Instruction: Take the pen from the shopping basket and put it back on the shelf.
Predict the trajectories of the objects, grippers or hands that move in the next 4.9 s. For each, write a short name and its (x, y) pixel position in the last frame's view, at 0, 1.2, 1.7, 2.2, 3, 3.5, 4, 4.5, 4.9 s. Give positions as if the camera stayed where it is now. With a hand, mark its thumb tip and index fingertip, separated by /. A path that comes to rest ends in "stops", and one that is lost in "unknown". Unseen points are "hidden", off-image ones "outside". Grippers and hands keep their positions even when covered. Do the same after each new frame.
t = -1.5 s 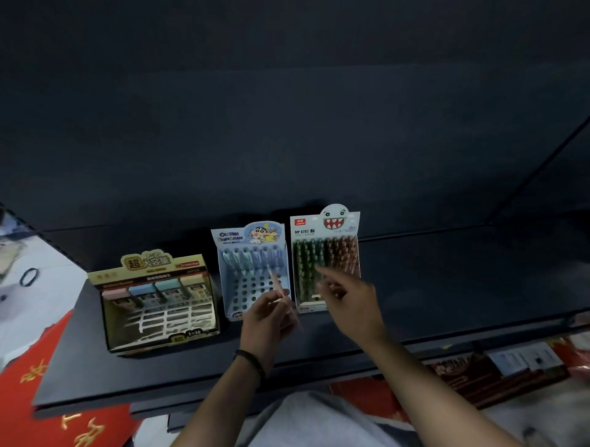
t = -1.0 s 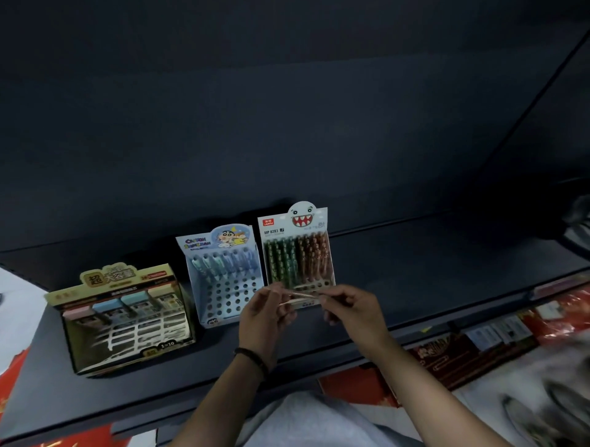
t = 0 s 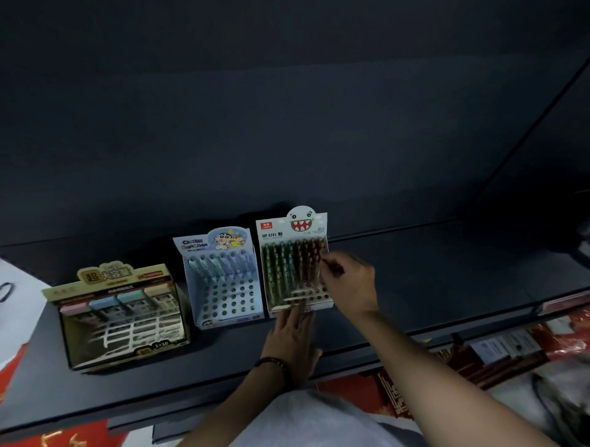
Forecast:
left hand: (320, 346)/(312, 308) (317, 339)/(315, 313) (313, 326)/(317, 318) outside outside outside outside outside outside
right hand: (327, 265)/(322, 259) (329, 271)/(327, 268) (342, 294)/(340, 284) outside unknown

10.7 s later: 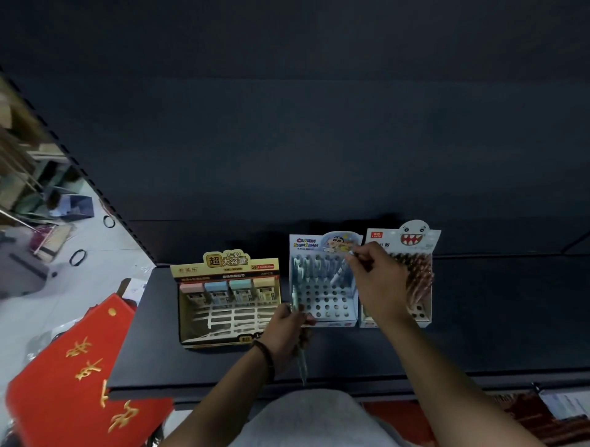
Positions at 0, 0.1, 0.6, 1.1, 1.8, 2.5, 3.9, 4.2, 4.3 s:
lavender blue pen: (340, 270) (337, 271) (328, 277) hidden hidden hidden hidden hidden hidden
mint green pen: (296, 306) (297, 305) (294, 301) (307, 304) (307, 289) (325, 267) hidden hidden hidden
mint green pen: (301, 352) (299, 349) (290, 346) (301, 338) (277, 311) (280, 325) (321, 275) (328, 270) (326, 270)
left hand: (304, 315)/(306, 312) (303, 318)/(306, 309) (297, 308)/(305, 304) (310, 306)/(319, 302) (287, 283)/(294, 287) (272, 299)/(277, 302) (297, 295)/(298, 290) (319, 335)/(314, 307) (322, 347)/(317, 312)
right hand: (350, 257)/(354, 255) (344, 258)/(347, 259) (328, 269)/(332, 278) (311, 284)/(312, 295) (324, 292)/(321, 282) (329, 258)/(331, 247) (334, 264)/(341, 255) (337, 259)/(340, 254) (332, 262)/(334, 263)

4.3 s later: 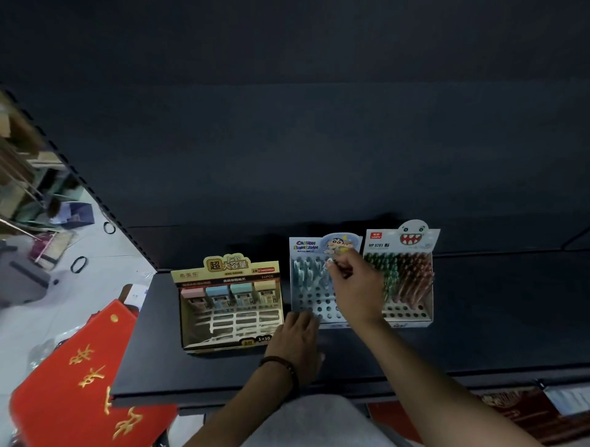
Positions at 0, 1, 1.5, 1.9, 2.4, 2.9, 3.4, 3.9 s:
left hand: (324, 348)/(319, 314) (328, 341)/(334, 345) outside outside unknown
right hand: (331, 263)/(334, 265) (351, 315)/(350, 323) outside unknown

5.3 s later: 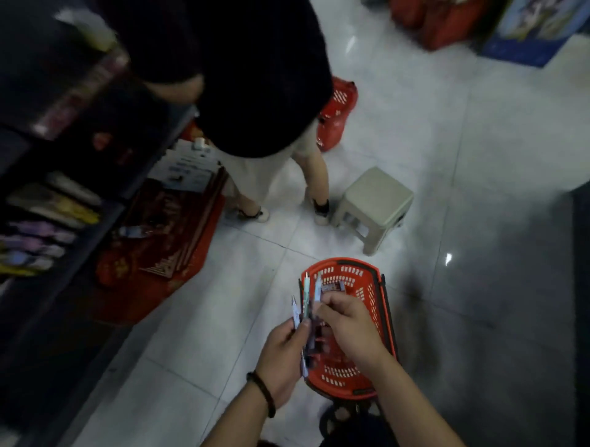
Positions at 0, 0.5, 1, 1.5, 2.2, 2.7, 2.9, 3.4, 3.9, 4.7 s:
light blue pen: (317, 297) outside outside outside outside outside outside outside hidden hidden
mint green pen: (306, 300) outside outside outside outside outside outside outside outside outside
lavender blue pen: (299, 335) outside outside outside outside outside outside outside outside outside
left hand: (309, 320)/(325, 319) outside outside outside outside outside outside outside outside outside
right hand: (316, 303)/(318, 317) outside outside outside outside outside outside outside outside outside

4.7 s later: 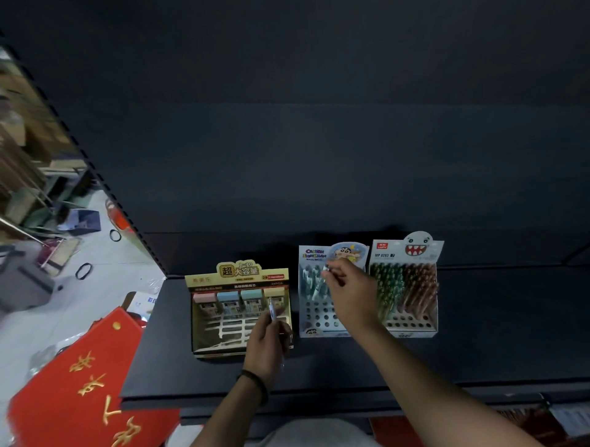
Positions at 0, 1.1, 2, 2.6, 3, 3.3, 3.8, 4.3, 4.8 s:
mint green pen: (319, 282) (306, 286) hidden hidden hidden hidden hidden hidden hidden
lavender blue pen: (276, 330) (272, 333) (344, 293) (357, 286) (350, 285) (353, 281) hidden hidden hidden
left hand: (274, 322)/(286, 313) (270, 322)/(271, 325) (316, 299)/(319, 302) (339, 362)/(336, 328) (337, 360)/(334, 327) (335, 352)/(332, 326) (364, 375)/(367, 376) outside unknown
right hand: (325, 273)/(327, 264) (308, 286)/(306, 288) (365, 291)/(371, 282) (369, 276)/(367, 274) (357, 276)/(358, 283) (356, 278)/(354, 270) (403, 386)/(401, 400) outside unknown

